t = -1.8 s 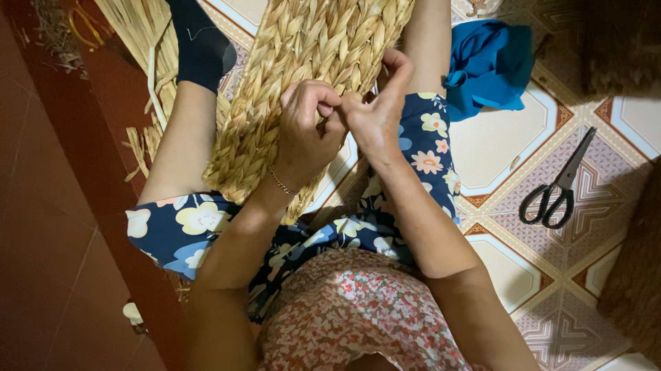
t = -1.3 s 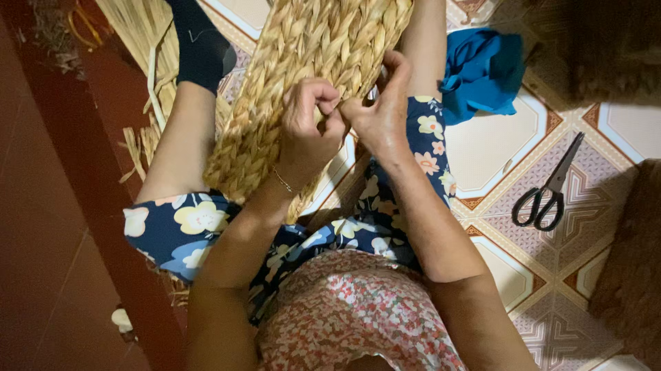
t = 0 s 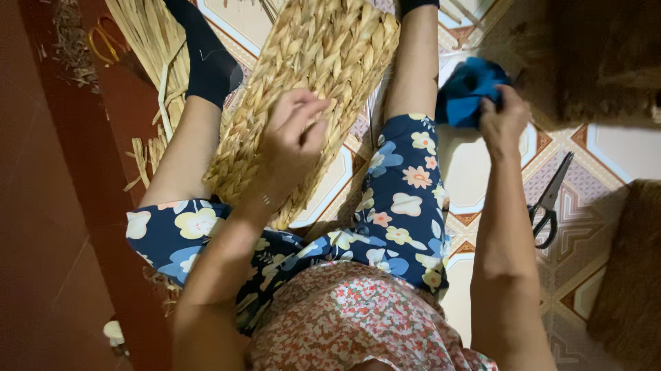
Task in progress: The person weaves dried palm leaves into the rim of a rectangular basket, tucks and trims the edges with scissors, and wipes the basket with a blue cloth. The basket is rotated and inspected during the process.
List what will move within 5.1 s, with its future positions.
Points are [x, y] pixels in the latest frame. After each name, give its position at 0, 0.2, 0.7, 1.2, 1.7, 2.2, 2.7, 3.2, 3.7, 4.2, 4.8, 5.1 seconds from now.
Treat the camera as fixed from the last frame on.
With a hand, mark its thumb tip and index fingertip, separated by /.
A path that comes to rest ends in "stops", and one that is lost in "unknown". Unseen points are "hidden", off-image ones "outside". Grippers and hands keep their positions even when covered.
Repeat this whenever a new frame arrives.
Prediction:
rectangular woven basket: [308, 93] [302, 104] [282, 114] [275, 119] [274, 109] [256, 131] [281, 120] [312, 104] [330, 135] [314, 126] [288, 162] [308, 132]
blue cloth: [471, 93] [501, 78] [289, 88] [295, 48] [243, 196] [348, 35] [363, 104] [365, 145] [465, 109] [372, 174] [250, 193] [215, 283]
left hand: [323, 119]/[326, 104] [305, 153]/[285, 122] [315, 193]/[261, 140] [311, 189]/[239, 143] [219, 185]/[197, 159] [222, 188]/[212, 156] [242, 172]/[225, 149] [290, 17]/[272, 17] [277, 106]/[278, 121] [201, 165]/[225, 150] [227, 163]/[227, 180] [235, 174]/[234, 185]
right hand: [482, 99]/[492, 85] [510, 103]/[519, 89] [292, 110]/[275, 83] [313, 38]/[293, 18] [262, 222]/[244, 212] [378, 2]/outside [381, 106]/[390, 89] [362, 146]/[361, 142] [446, 121]/[449, 112] [405, 172]/[404, 138] [293, 177]/[294, 146] [281, 262]/[263, 251]

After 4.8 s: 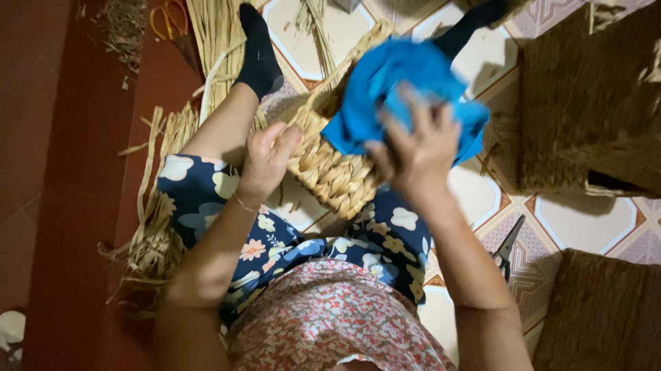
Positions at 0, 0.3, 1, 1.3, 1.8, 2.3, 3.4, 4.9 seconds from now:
rectangular woven basket: [346, 139] [372, 116] [383, 125] [373, 137] [380, 122] [366, 159] [368, 155] [332, 120]
blue cloth: [401, 98] [336, 178] [340, 189] [437, 72] [341, 198] [445, 112] [435, 110] [393, 78]
left hand: [297, 127]/[285, 145] [300, 137]/[288, 152] [298, 139]/[298, 150] [306, 134]/[303, 152] [298, 141]/[295, 159] [319, 145]/[317, 142] [339, 132]/[341, 93] [289, 92]/[298, 90]
right hand: [363, 141]/[379, 111] [333, 217]/[324, 201] [334, 233]/[325, 217] [441, 90]/[447, 72] [338, 238]/[329, 226] [446, 149]/[455, 128] [419, 152]/[440, 125] [408, 82]/[404, 63]

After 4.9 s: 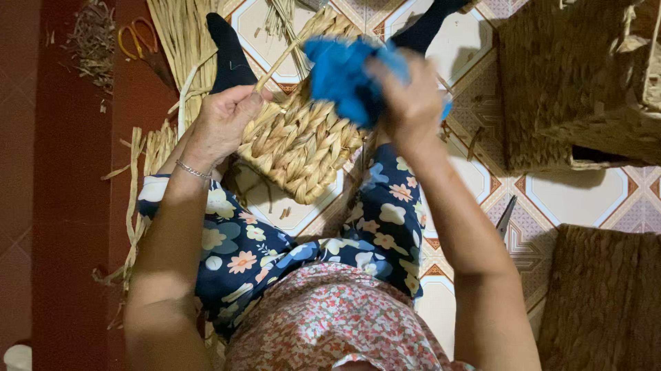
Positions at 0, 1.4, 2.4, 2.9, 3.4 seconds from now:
rectangular woven basket: [308, 124] [309, 105] [291, 106] [296, 118] [300, 120]
blue cloth: [356, 77] [395, 101] [387, 89] [302, 104] [392, 110]
left hand: [260, 100]/[270, 97] [237, 92]/[249, 96] [197, 131]/[217, 126] [209, 148]/[227, 145] [215, 152]/[228, 149]
right hand: [373, 79]/[364, 61] [406, 99]/[409, 88] [397, 88]/[401, 79] [313, 139]/[299, 105] [399, 134]/[401, 108]

